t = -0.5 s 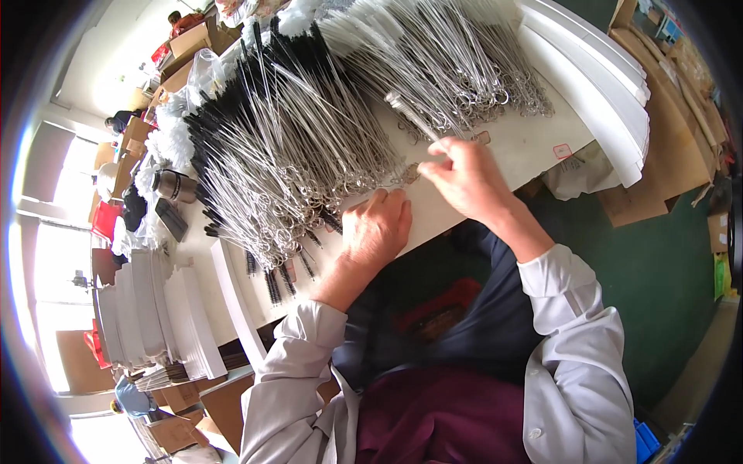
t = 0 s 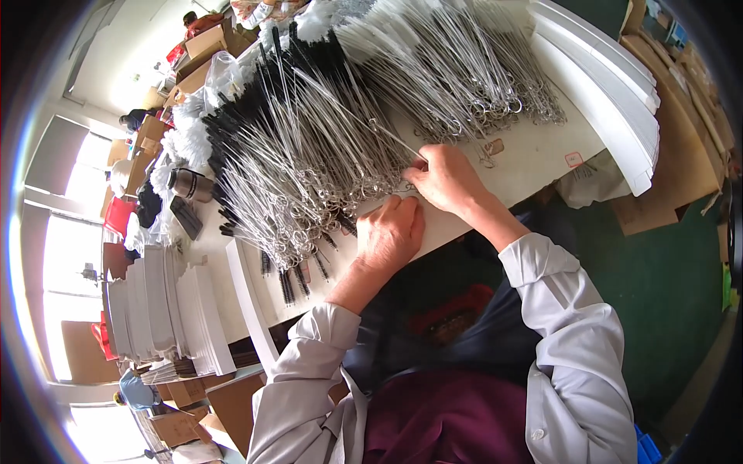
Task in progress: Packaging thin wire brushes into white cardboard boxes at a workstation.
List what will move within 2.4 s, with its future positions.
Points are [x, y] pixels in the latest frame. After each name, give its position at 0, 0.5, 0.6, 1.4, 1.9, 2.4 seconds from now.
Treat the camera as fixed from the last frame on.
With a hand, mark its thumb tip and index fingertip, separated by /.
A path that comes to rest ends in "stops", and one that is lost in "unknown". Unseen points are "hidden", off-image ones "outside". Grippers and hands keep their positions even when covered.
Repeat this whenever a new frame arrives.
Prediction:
bunch of white-bristled wire brushes: [432, 166] [447, 156] [451, 155] [486, 159] [465, 181] [458, 179]
left hand: [419, 209]/[412, 212] [417, 208]/[412, 203] [417, 208]/[411, 199] [423, 195]/[419, 188] [426, 190]/[419, 192] [434, 192]/[428, 188]
right hand: [412, 169]/[419, 169] [433, 155]/[441, 163] [435, 152]/[446, 162] [462, 140]/[467, 149] [441, 152]/[434, 161] [433, 144]/[423, 156]

